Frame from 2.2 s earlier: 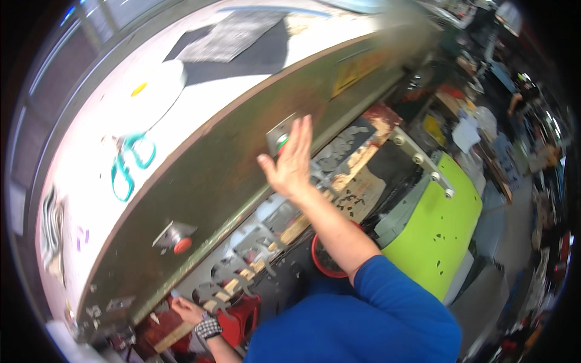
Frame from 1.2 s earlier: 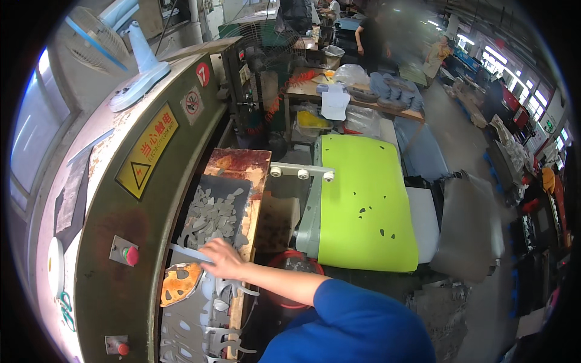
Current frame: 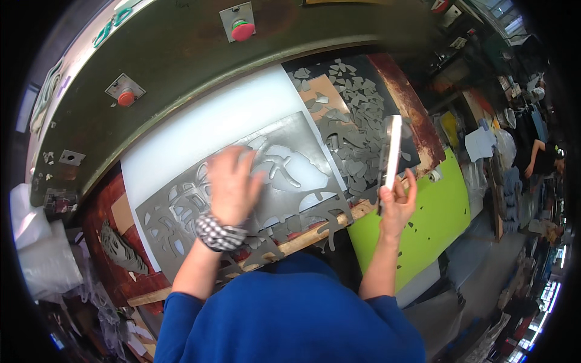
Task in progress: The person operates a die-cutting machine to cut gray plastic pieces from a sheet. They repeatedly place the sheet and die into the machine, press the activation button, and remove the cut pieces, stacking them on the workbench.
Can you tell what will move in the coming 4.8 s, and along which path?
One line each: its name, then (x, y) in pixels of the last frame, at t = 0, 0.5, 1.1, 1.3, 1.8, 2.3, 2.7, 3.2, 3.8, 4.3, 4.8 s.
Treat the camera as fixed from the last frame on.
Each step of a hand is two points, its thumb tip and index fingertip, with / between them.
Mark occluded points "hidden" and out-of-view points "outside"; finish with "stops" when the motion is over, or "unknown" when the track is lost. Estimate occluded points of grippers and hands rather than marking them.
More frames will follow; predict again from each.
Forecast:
orange cutting die: (390, 162) (386, 167) (388, 176) (392, 186) stops
small bunch of gray cut pieces: (277, 168) (228, 178) (228, 205) (227, 206) (134, 137) (188, 225) (114, 174) (156, 247) (168, 249) (166, 251) (69, 219)
left hand: (263, 176)/(254, 157) (223, 183)/(232, 186) (213, 209)/(202, 208) (244, 243)/(252, 231) (91, 139)/(106, 122) (211, 263)/(216, 244) (79, 177)/(93, 165) (177, 279)/(184, 271) (185, 277)/(194, 274) (181, 282)/(187, 272) (44, 226)/(49, 209)
right hand: (382, 188)/(407, 173) (379, 185)/(392, 174) (363, 203)/(377, 194) (297, 214)/(300, 204) (269, 216)/(265, 200) (270, 217)/(265, 201) (272, 219)/(267, 203) (273, 221)/(269, 205) (267, 227)/(263, 212) (205, 274)/(192, 263) (205, 276)/(188, 257)

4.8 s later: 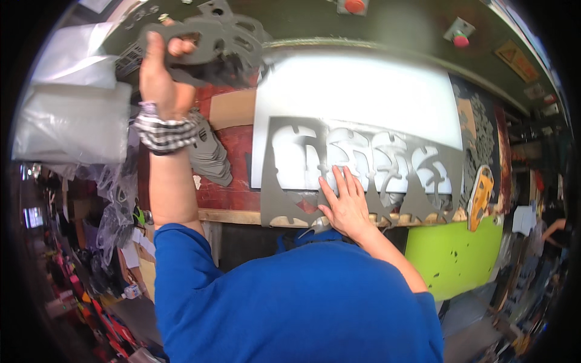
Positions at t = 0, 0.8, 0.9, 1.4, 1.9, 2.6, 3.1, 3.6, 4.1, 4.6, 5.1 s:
gray plastic sheet with cutouts: (361, 171) (361, 171) (361, 171) (357, 175) (364, 153) (387, 256) outside outside hidden hidden hidden
small bunch of gray cut pieces: (211, 50) (139, 99) (137, 94) (189, 143) hidden hidden hidden hidden hidden hidden hidden
thick stack of gray cut pieces: (209, 152) (209, 152) (209, 152) (209, 152) (209, 152) (209, 152) (209, 152) (209, 152) (209, 152) (209, 152) (208, 173)
left hand: (156, 35)/(182, 22) (125, 88)/(128, 80) (143, 93)/(135, 84) (213, 156)/(209, 140) (275, 182)/(265, 170) (349, 216)/(350, 210) (371, 353)/(375, 349) (294, 345)/(296, 342) (271, 321)/(276, 317) (172, 146)/(174, 139) (194, 158)/(193, 140)
right hand: (323, 207)/(321, 179) (363, 198)/(366, 180) (364, 195)/(367, 179) (410, 196)/(419, 183) (453, 172)/(461, 170) (430, 330)/(432, 328) unknown

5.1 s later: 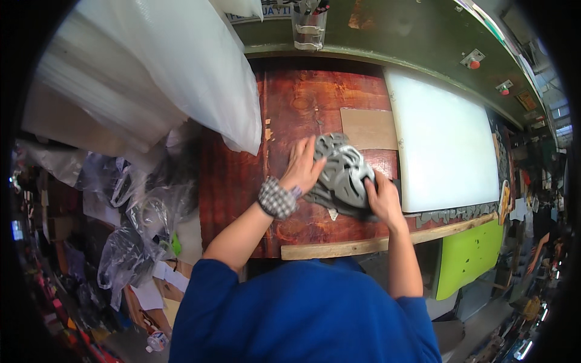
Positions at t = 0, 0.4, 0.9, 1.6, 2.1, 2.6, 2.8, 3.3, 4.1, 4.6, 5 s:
thick stack of gray cut pieces: (340, 177) (345, 203) (345, 212) (341, 226) (344, 228) (337, 229) (337, 230) (324, 231) (329, 216) (324, 221) (327, 225)
left hand: (322, 159)/(313, 136) (323, 191)/(312, 169) (331, 205)/(322, 183) (322, 234)/(318, 195) (327, 236)/(326, 200) (321, 238)/(308, 193) (323, 251)/(302, 199) (308, 249)/(298, 215) (319, 182)/(300, 147) (296, 215)/(303, 188) (311, 251)/(295, 208)
right hand: (367, 179)/(370, 170) (369, 216)/(374, 196) (361, 218)/(371, 206) (360, 257)/(369, 211) (363, 257)/(368, 215) (364, 258)/(367, 217) (373, 254)/(374, 216) (360, 242)/(361, 206) (356, 234)/(362, 201) (360, 234)/(365, 204) (367, 234)/(363, 203)

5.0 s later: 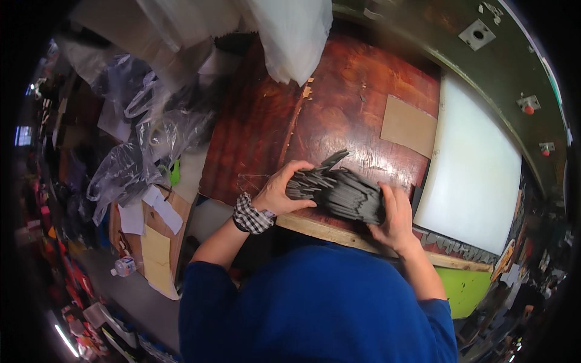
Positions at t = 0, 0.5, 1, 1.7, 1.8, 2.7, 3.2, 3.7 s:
thick stack of gray cut pieces: (336, 192) (341, 202) (349, 203) (203, 246) (192, 242) (181, 222) stops
left hand: (310, 213)/(310, 160) (322, 218)/(323, 160) (325, 213)/(323, 175) (179, 241)/(172, 218) (170, 234)/(163, 212) (171, 233)/(165, 233) (131, 272)/(125, 283) (111, 279)/(111, 271)
right hand: (373, 219)/(382, 183) (370, 224)/(377, 185) (375, 225)/(378, 193) (205, 256)/(208, 234) (193, 249)/(197, 233) (205, 230)/(214, 217) (236, 234)/(242, 223) (186, 252)/(180, 232)

